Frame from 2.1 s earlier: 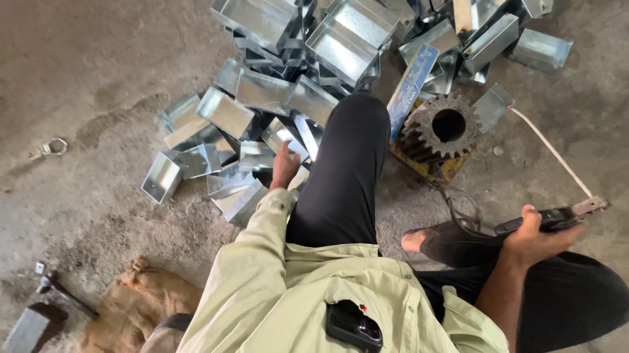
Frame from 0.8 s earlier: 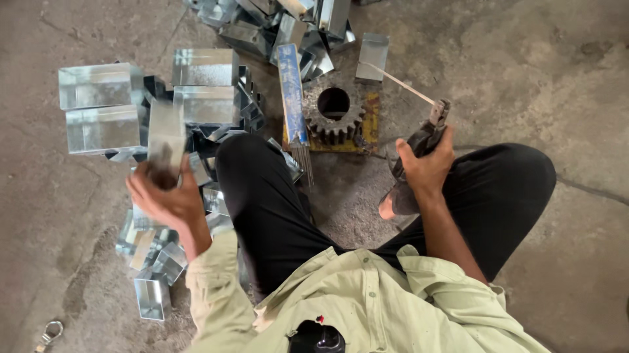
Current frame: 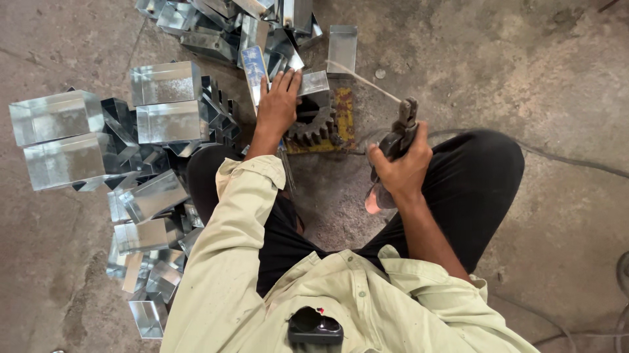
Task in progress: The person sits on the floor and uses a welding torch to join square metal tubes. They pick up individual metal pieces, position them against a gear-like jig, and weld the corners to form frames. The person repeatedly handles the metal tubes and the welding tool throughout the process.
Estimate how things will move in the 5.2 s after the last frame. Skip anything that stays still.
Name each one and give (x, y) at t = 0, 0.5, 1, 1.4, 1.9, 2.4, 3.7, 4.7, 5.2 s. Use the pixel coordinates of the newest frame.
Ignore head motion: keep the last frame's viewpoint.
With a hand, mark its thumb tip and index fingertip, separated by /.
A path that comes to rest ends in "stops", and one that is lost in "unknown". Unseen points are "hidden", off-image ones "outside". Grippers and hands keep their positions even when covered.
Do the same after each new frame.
open rectangular sheet-metal box: (303, 86) (301, 82) (301, 91) (301, 90) (301, 89) (302, 87) (287, 79) stops
left hand: (297, 101)/(299, 71) (295, 101)/(288, 66) (262, 83)/(251, 49) (264, 84)/(254, 49) (272, 81)/(257, 48) (270, 83)/(257, 49) (285, 78)/(289, 90) (264, 78)/(273, 91) (284, 80)/(290, 81)

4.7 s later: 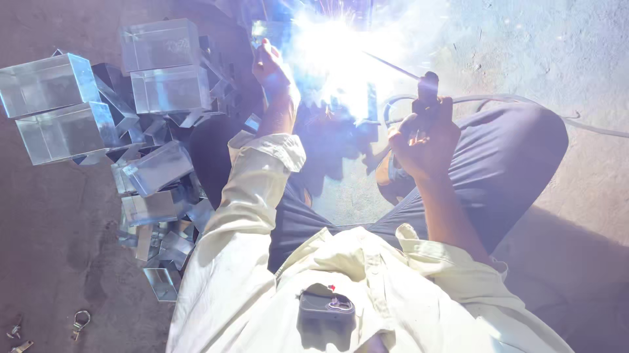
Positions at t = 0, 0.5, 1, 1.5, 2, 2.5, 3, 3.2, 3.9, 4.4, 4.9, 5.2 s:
welding electrode holder with rod: (423, 115) (427, 113) (430, 111) (427, 112) (425, 112) (425, 112) (426, 111) (428, 109) (436, 108) (427, 110) (418, 114) (420, 113)
open rectangular sheet-metal box: (293, 41) (290, 40) (296, 52) (309, 55) (310, 57) (310, 57) (311, 57) (312, 56) (311, 60) (290, 45) (293, 43) (295, 44)
left hand: (263, 43)/(274, 57) (286, 44)/(293, 45) (299, 81)/(305, 74) (297, 56)/(305, 42) (279, 40)/(280, 23) (272, 43)/(278, 24) (277, 44)/(282, 23) (279, 43)/(282, 21) (317, 74)/(300, 40) (284, 42)/(284, 43) (290, 44)/(288, 53) (281, 43)/(282, 52)
right hand: (396, 127)/(417, 112) (397, 122)/(426, 108) (398, 120)/(429, 106) (399, 122)/(427, 108) (398, 121)/(424, 107) (399, 121)/(425, 107) (397, 122)/(421, 104) (400, 119)/(426, 106) (406, 117)/(435, 101) (400, 119)/(427, 105) (391, 124)/(419, 107) (391, 123)/(420, 107)

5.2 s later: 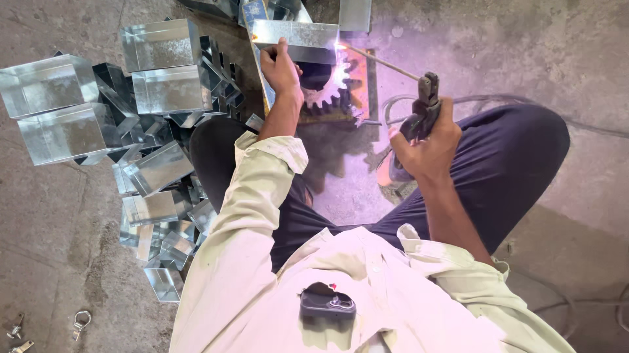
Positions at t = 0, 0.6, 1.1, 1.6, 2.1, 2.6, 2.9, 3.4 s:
welding electrode holder with rod: (423, 115) (424, 113) (426, 111) (433, 107) (436, 106) (435, 107) (432, 106) (417, 92)
open rectangular sheet-metal box: (296, 41) (294, 40) (295, 39) (292, 38) (285, 49) hidden hidden hidden
left hand: (281, 39)/(282, 49) (272, 38)/(267, 47) (271, 36)/(273, 45) (276, 39)/(280, 48) (282, 38)/(283, 41) outside outside (215, 224)/(206, 224)
right hand: (393, 125)/(422, 109) (396, 124)/(424, 111) (400, 121)/(425, 101) (402, 117)/(432, 102) (405, 116)/(436, 102) (405, 116)/(436, 106) (403, 116)/(433, 103) (398, 111)/(421, 71)

